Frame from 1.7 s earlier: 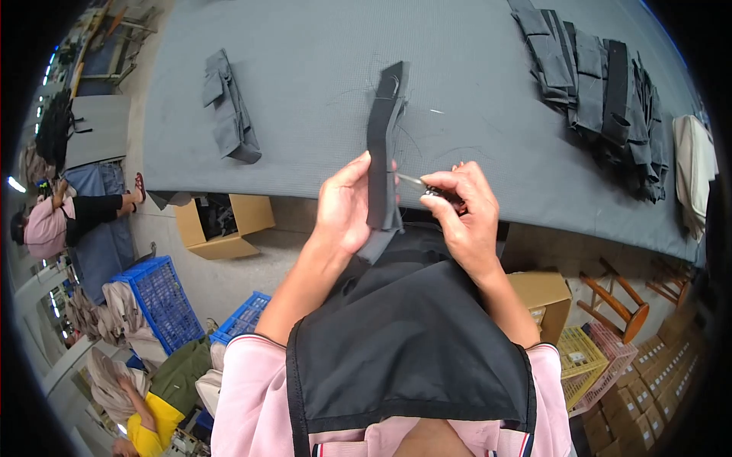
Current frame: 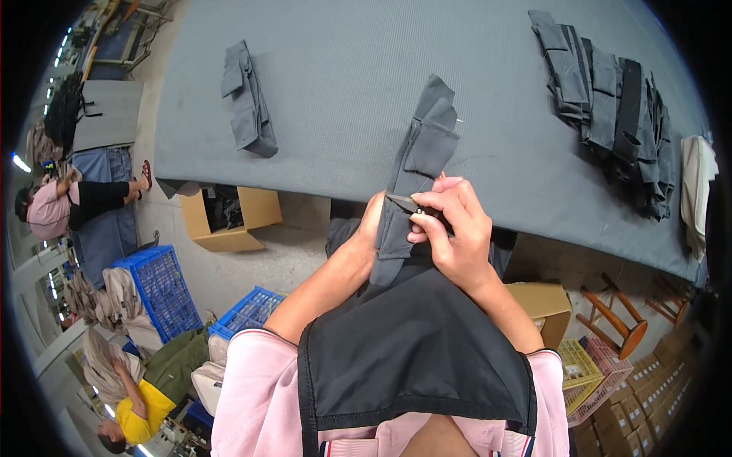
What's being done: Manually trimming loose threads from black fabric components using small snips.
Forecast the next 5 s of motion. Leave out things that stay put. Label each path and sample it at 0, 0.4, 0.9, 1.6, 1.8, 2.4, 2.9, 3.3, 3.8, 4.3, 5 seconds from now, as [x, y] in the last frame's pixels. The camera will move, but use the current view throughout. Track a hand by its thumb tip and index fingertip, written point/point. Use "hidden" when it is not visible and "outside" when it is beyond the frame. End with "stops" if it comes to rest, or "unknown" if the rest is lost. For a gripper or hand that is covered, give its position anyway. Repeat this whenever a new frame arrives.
gray and black fabric strip: [414, 174] [420, 171] [421, 179] [424, 182] [423, 184] [423, 183] [427, 173] [423, 161] [417, 149] [416, 145] [413, 157]
small thread snips with orange loop: [419, 211] [438, 209] [474, 175] [470, 184] [468, 185] [471, 186] [485, 178] [523, 159] [528, 176] [452, 144] [455, 154]
left hand: [409, 188]/[441, 186] [412, 154]/[435, 168] [422, 168]/[433, 171] [434, 180]/[437, 176] [435, 183]/[438, 179] [434, 185]/[435, 181] [439, 177]/[439, 176] [434, 164]/[432, 158] [428, 151]/[426, 144] [432, 144]/[429, 136] [425, 154]/[427, 152]
right hand: [417, 216]/[422, 198] [420, 217]/[432, 196] [470, 180]/[480, 163] [466, 187]/[475, 172] [466, 187]/[471, 173] [469, 187]/[475, 173] [464, 179]/[478, 160] [496, 165]/[498, 169] [500, 194]/[507, 195] [448, 149]/[455, 133] [453, 159]/[457, 143]

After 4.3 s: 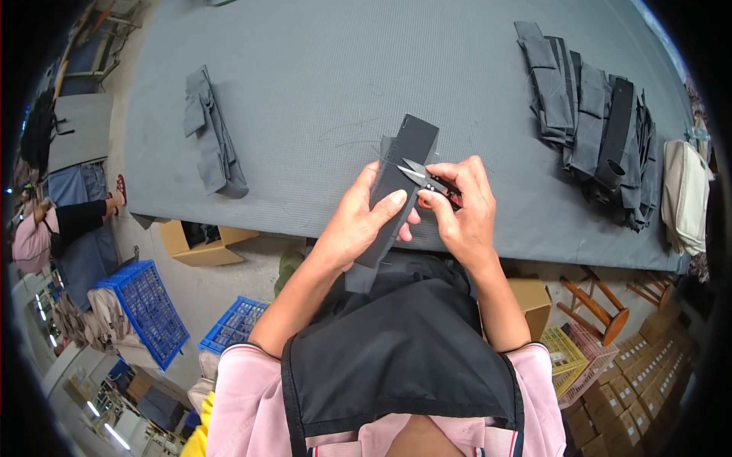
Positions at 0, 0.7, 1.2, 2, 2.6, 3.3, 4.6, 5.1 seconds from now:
gray and black fabric strip: [392, 187] [389, 201] [399, 238] [394, 238] [389, 243] [393, 252] [421, 215] [429, 224]
small thread snips with orange loop: [430, 184] [433, 196] [464, 188] [455, 200] [448, 204] [469, 216] [479, 231] [487, 159]
left hand: [409, 190]/[405, 173] [402, 202]/[403, 192] [399, 192]/[431, 191] [399, 187]/[422, 179] [401, 196]/[421, 192] [408, 208]/[428, 198] [417, 230]/[436, 188] [445, 239]/[446, 200]
right hand: [425, 189]/[434, 172] [431, 200]/[436, 185] [432, 190]/[434, 187] [452, 207]/[458, 185] [445, 208]/[450, 188] [465, 224]/[470, 203] [473, 231]/[477, 220] [465, 171]/[462, 175]

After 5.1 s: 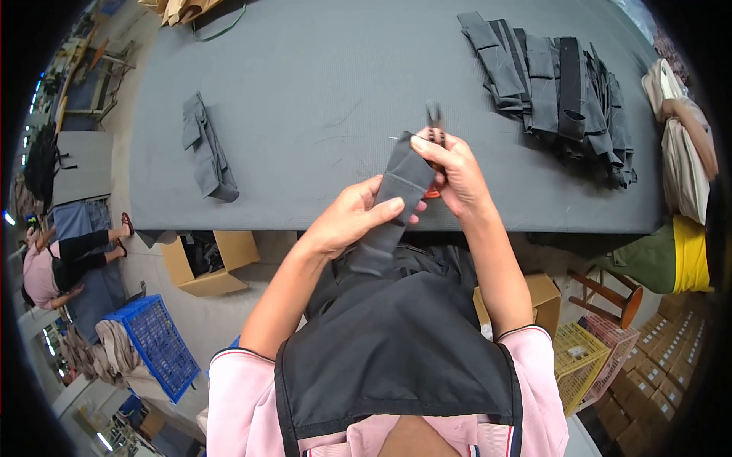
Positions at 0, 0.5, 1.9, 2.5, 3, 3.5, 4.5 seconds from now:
gray and black fabric strip: [395, 197] [380, 208] [391, 198] [388, 194] stops
small thread snips with orange loop: [436, 128] [421, 191] [418, 211] [417, 208] [412, 211] [431, 196] [425, 213]
left hand: [408, 203]/[411, 177] [392, 189]/[394, 186] [400, 208]/[393, 192] [393, 215]/[375, 197] [392, 217]/[370, 191] [388, 197]/[390, 206] [388, 201]/[388, 194]
right hand: [417, 142]/[418, 148] [419, 197]/[424, 180] [397, 203]/[410, 202] [415, 212]/[420, 199] [411, 214]/[416, 203] [421, 202]/[429, 181] [406, 216]/[409, 204]

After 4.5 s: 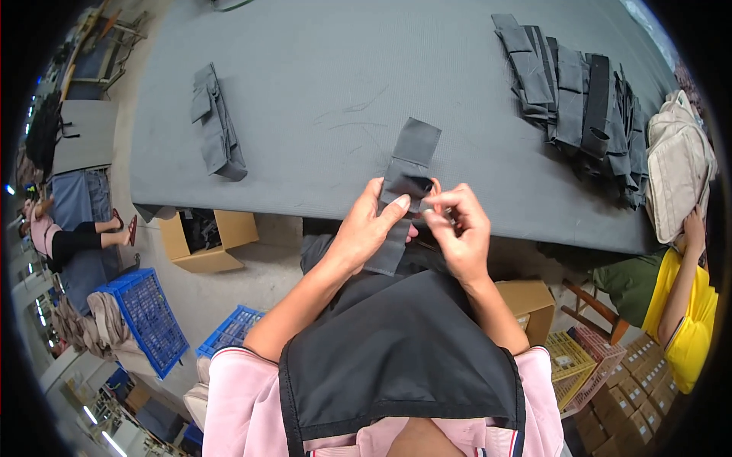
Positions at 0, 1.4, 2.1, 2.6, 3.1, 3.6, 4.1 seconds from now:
gray and black fabric strip: [403, 192] [407, 195] [412, 199] [407, 182] [374, 148] stops
small thread snips with orange loop: [444, 213] [433, 181] [437, 182] [445, 156] [441, 222] [413, 233] [429, 230]
left hand: [406, 195]/[404, 188] [410, 205]/[412, 193] [417, 209]/[418, 196] [411, 187]/[412, 178] [367, 133]/[377, 136] [364, 127]/[377, 133] [358, 125]/[378, 135]
right hand: [424, 213]/[429, 202] [434, 186]/[440, 171] [434, 186]/[443, 173] [424, 151]/[436, 145] [427, 228]/[442, 209] [408, 238]/[419, 223] [424, 235]/[436, 222]

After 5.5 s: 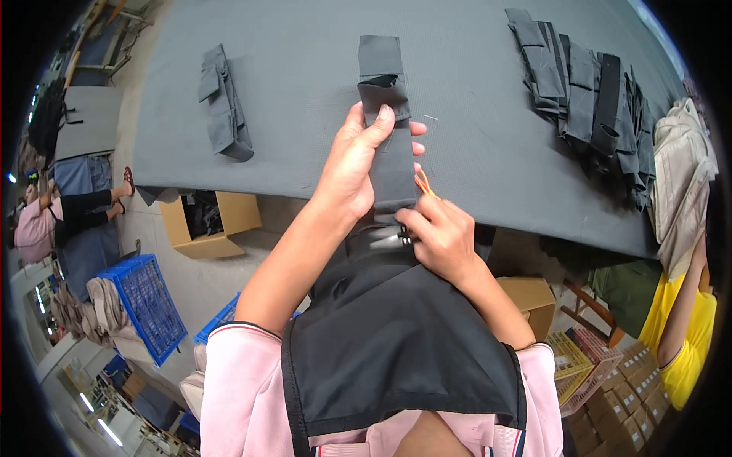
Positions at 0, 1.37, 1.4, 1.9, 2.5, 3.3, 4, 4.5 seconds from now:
gray and black fabric strip: [389, 131] [395, 140] [396, 141] [399, 136] [418, 169] [400, 211] stops
small thread snips with orange loop: [398, 239] [445, 202] [447, 205] [412, 205] [441, 188] [452, 162] [447, 203] [433, 203]
left hand: [389, 102]/[394, 107] [399, 116]/[403, 116] [400, 118]/[403, 118] [388, 125]/[402, 125] [396, 142]/[407, 142] [414, 208]/[388, 193] [414, 206]/[399, 184] [417, 228]/[381, 200]
right hand: [413, 226]/[403, 215] [438, 207]/[449, 192] [439, 208]/[451, 192] [413, 212]/[421, 198] [426, 181]/[426, 148] [434, 167]/[439, 159] [444, 209]/[450, 191] [434, 209]/[438, 192]

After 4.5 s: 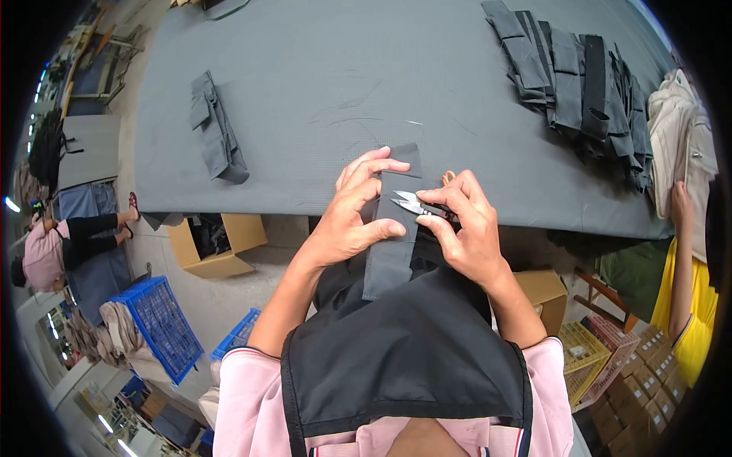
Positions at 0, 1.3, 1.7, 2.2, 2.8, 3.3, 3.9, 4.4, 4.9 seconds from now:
gray and black fabric strip: [395, 218] [383, 185] [376, 183] [377, 185] [375, 181] [387, 182] [377, 173] stops
small thread snips with orange loop: [423, 208] [436, 181] [432, 185] [425, 183] [427, 183] [422, 149] [433, 197] stops
left hand: [408, 235]/[372, 210] [416, 208]/[397, 175] [383, 175]/[376, 180] [386, 179]/[383, 180] [384, 176]/[386, 182] [360, 152]/[387, 171] [369, 143]/[352, 174] [372, 147]/[367, 170] [374, 145]/[371, 170]
right hand: [425, 214]/[427, 197] [411, 182]/[418, 183] [422, 192]/[433, 174] [422, 187]/[430, 173] [423, 186]/[429, 174] [395, 156]/[402, 159] [418, 203]/[426, 185] stops

